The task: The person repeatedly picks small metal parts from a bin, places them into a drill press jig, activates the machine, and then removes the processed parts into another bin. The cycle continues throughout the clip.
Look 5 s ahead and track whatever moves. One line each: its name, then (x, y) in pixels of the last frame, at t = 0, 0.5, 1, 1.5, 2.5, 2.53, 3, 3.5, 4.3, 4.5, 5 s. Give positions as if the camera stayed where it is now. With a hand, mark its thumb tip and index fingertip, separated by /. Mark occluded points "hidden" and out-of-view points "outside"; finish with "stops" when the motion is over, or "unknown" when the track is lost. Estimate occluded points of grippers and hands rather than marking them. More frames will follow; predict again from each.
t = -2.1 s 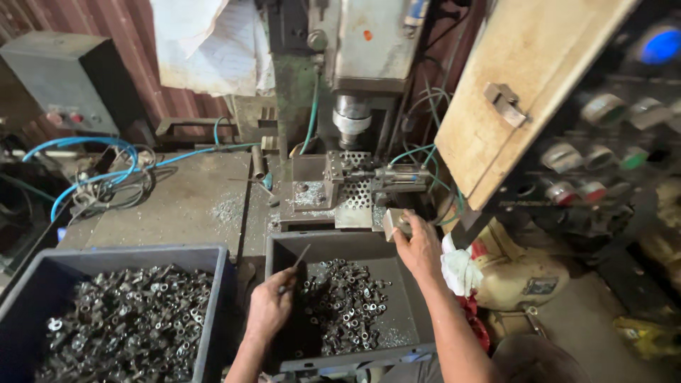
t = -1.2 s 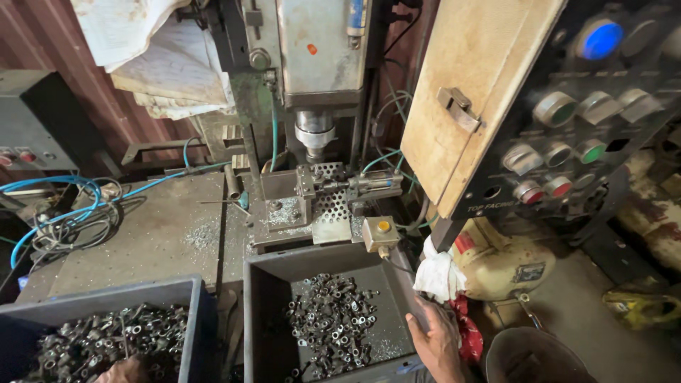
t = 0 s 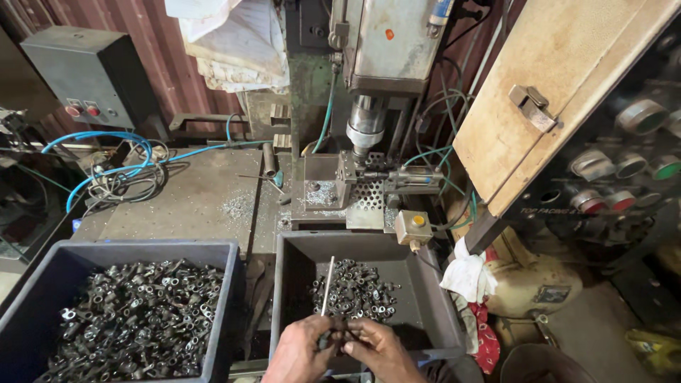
thin metal rod: (328, 286) (313, 273) (314, 276) (314, 271) (355, 177) (358, 177) hidden hidden (316, 276) stops
small metal eye part: (340, 331) (401, 303) (445, 286) (439, 291) (437, 290) (436, 289) (437, 289) (440, 286) (363, 181) (362, 180) (370, 174)
left hand: (334, 346)/(332, 333) (318, 319)/(325, 305) (313, 321)/(321, 304) (311, 314)/(310, 278) (342, 188)/(348, 179) (345, 187)/(350, 180) (356, 179)/(353, 185) (327, 257)/(329, 249) (306, 305)/(311, 281) stops
right hand: (348, 348)/(341, 331) (404, 313)/(403, 302) (449, 298)/(452, 291) (442, 302)/(446, 295) (440, 303)/(443, 294) (440, 303)/(443, 295) (440, 302)/(443, 294) (443, 294)/(443, 288) (369, 178)/(371, 178) (366, 178)/(368, 176) (369, 205)/(372, 193)

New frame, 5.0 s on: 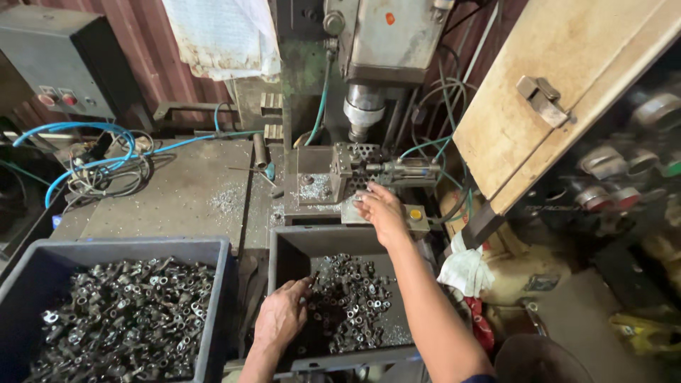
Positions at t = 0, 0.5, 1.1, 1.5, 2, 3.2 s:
thin metal rod: (313, 277) (309, 278) (310, 267) (245, 278) (181, 288) (175, 298)
left hand: (302, 303)/(309, 281) (301, 301)/(308, 278) (297, 300)/(305, 279) (223, 298)/(225, 276) (187, 317)/(183, 326) (192, 335)/(183, 331)
right hand: (365, 200)/(368, 186) (359, 187)/(360, 173) (401, 218)/(409, 199) (408, 234)/(420, 210) (411, 317)/(419, 295) (410, 322)/(414, 303)

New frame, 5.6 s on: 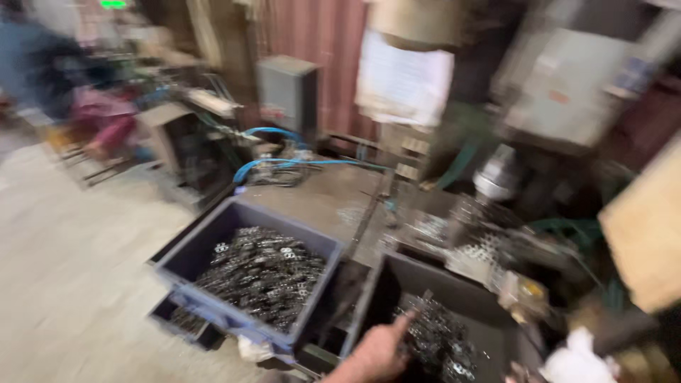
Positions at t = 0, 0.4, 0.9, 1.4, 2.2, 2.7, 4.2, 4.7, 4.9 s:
thin metal rod: (419, 307) hidden hidden hidden hidden hidden (284, 267) stops
small metal eye part: hidden outside outside (538, 381) (483, 232) (489, 226) stops
left hand: (401, 352)/(410, 312) (459, 252)/(460, 248) (476, 222)/(471, 225) (406, 299)/(411, 294) (392, 309)/(400, 292) (391, 307)/(401, 290) (283, 294)/(278, 296) stops
right hand: (513, 363)/(522, 350) outside outside/(548, 379) outside/(542, 376) (489, 232)/(491, 235) (478, 238)/(482, 232) unknown

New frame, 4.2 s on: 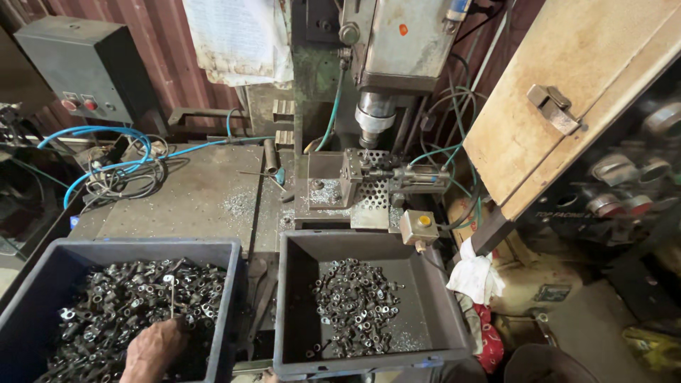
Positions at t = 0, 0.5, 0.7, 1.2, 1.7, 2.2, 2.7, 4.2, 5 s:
thin metal rod: (172, 299) (170, 300) (167, 301) (154, 292) (226, 330) (292, 317) (359, 316) hidden (323, 271)
small metal eye part: hidden hidden hidden hidden (284, 345) (324, 340) (354, 339) (441, 287) (370, 196)
left hand: (183, 331)/(178, 334) (175, 333)/(173, 339) (176, 333)/(175, 336) (183, 319)/(174, 324) (270, 368)/(263, 364) (313, 369)/(302, 370) (348, 361)/(342, 356) (361, 182)/(361, 181) (312, 294)/(315, 275)

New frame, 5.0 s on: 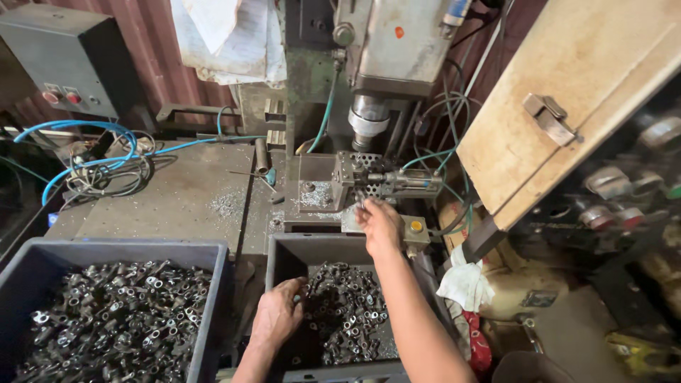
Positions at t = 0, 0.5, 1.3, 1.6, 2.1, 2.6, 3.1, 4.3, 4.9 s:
thin metal rod: (312, 277) (312, 270) (302, 267) (234, 283) (127, 308) (131, 301) (116, 295) (327, 299) (333, 272)
small metal eye part: (362, 200) (362, 181) (367, 177) stops
small metal eye part: hidden hidden hidden hidden hidden hidden hidden (348, 339) (429, 303)
left hand: (300, 301)/(303, 280) (297, 298)/(300, 277) (294, 287)/(296, 274) (211, 286)/(208, 277) (129, 331)/(125, 342) (128, 329)/(127, 342) (150, 325)/(141, 320) (347, 340)/(344, 338) (325, 308)/(323, 283)
right hand: (369, 201)/(369, 199) (366, 177)/(368, 177) (396, 243)/(410, 225) (400, 310)/(412, 280) (312, 376)/(300, 342) (362, 348)/(363, 333) (358, 352)/(361, 336) (355, 352)/(352, 332) (423, 313)/(431, 296)

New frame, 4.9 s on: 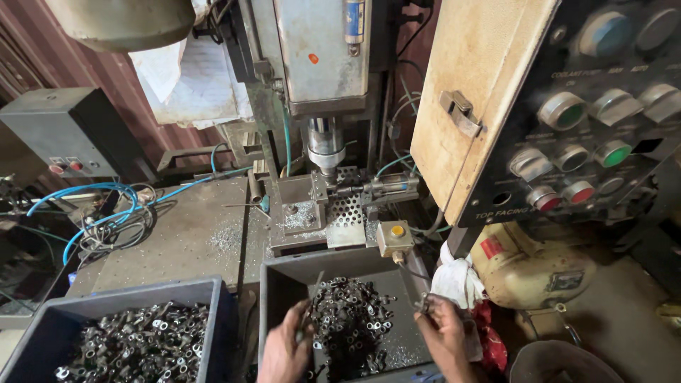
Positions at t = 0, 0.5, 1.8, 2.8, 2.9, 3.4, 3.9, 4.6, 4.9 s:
thin metal rod: (315, 290) hidden (303, 275) (296, 287) stops
small metal eye part: (422, 305) (414, 302) (405, 287) (338, 197) stops
left hand: (310, 327)/(306, 303) (309, 212)/(310, 208) (295, 286)/(294, 281) (286, 316)/(289, 297) stops
right hand: (417, 317)/(423, 298) (421, 316)/(423, 306) (415, 296)/(415, 288) (345, 193)/(346, 193) (344, 191)/(345, 191) (346, 189)/(342, 194) (347, 193)/(345, 195) stops

